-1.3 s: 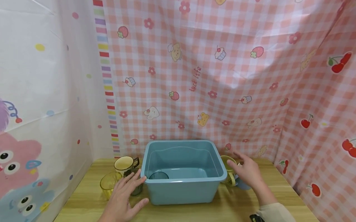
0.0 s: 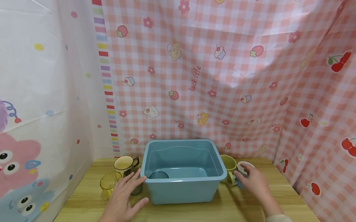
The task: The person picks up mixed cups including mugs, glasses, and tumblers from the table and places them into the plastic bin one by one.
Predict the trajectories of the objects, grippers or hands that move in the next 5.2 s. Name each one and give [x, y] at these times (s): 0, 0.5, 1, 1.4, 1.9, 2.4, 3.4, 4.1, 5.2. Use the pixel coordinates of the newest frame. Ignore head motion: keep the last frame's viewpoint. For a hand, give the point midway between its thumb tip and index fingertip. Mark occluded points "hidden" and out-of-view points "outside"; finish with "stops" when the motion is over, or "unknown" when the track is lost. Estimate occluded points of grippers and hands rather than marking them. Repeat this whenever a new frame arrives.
olive green mug: [228, 168] [228, 168] [228, 168] [228, 168] [227, 167] [227, 166] [227, 154] [230, 149] [230, 137]
right hand: [233, 165] [228, 171] [226, 175] [225, 175] [224, 171] [224, 171] [228, 159] [231, 154] [233, 144]

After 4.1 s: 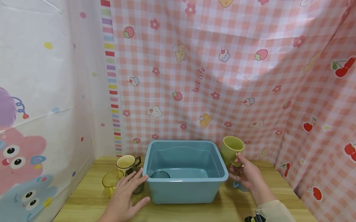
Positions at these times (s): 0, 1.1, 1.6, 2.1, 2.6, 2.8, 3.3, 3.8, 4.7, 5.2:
olive green mug: [232, 150] [233, 139] [228, 137] [223, 136] [218, 137] [215, 138] [210, 141] [204, 144] [195, 148] [191, 150]
right hand: [233, 155] [235, 146] [232, 144] [228, 143] [223, 143] [221, 144] [218, 146] [215, 147] [206, 148] [201, 150]

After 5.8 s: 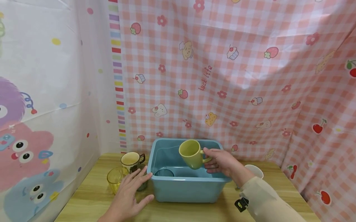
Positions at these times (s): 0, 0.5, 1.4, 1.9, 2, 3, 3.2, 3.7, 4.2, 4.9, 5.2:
olive green mug: [192, 154] [189, 154] [185, 149] [180, 148] [179, 147] [175, 150] [174, 152] [174, 159] [173, 163] [172, 164] [175, 164]
right hand: [202, 151] [200, 151] [196, 143] [190, 141] [188, 141] [182, 141] [181, 143] [180, 150] [178, 154] [179, 156] [185, 158]

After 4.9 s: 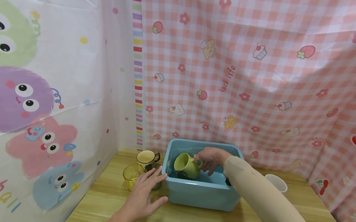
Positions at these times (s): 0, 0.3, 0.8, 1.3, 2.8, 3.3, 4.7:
right hand: [194, 158] [200, 160] [205, 164] [204, 164] [193, 166] [193, 155] [208, 133]

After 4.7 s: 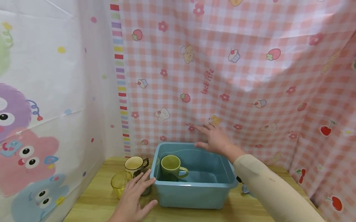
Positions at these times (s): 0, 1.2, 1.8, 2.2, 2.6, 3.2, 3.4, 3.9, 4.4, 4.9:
light blue mug with white interior: [250, 188] [250, 188] [250, 188] [250, 188] [250, 188] [250, 188] [250, 188] [250, 188] [258, 183] [258, 183]
right hand: [193, 134] [209, 132] [225, 136] [235, 142] [241, 152] [246, 165] [245, 167] [244, 170] [245, 172] [252, 175]

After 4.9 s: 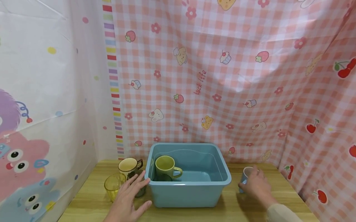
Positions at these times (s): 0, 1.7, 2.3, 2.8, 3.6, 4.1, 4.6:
light blue mug with white interior: [249, 179] [260, 184] [261, 184] [260, 183] [257, 179] [255, 175] [256, 170]
right hand: [244, 172] [261, 193] [261, 190] [262, 187] [260, 181] [259, 177] [261, 173]

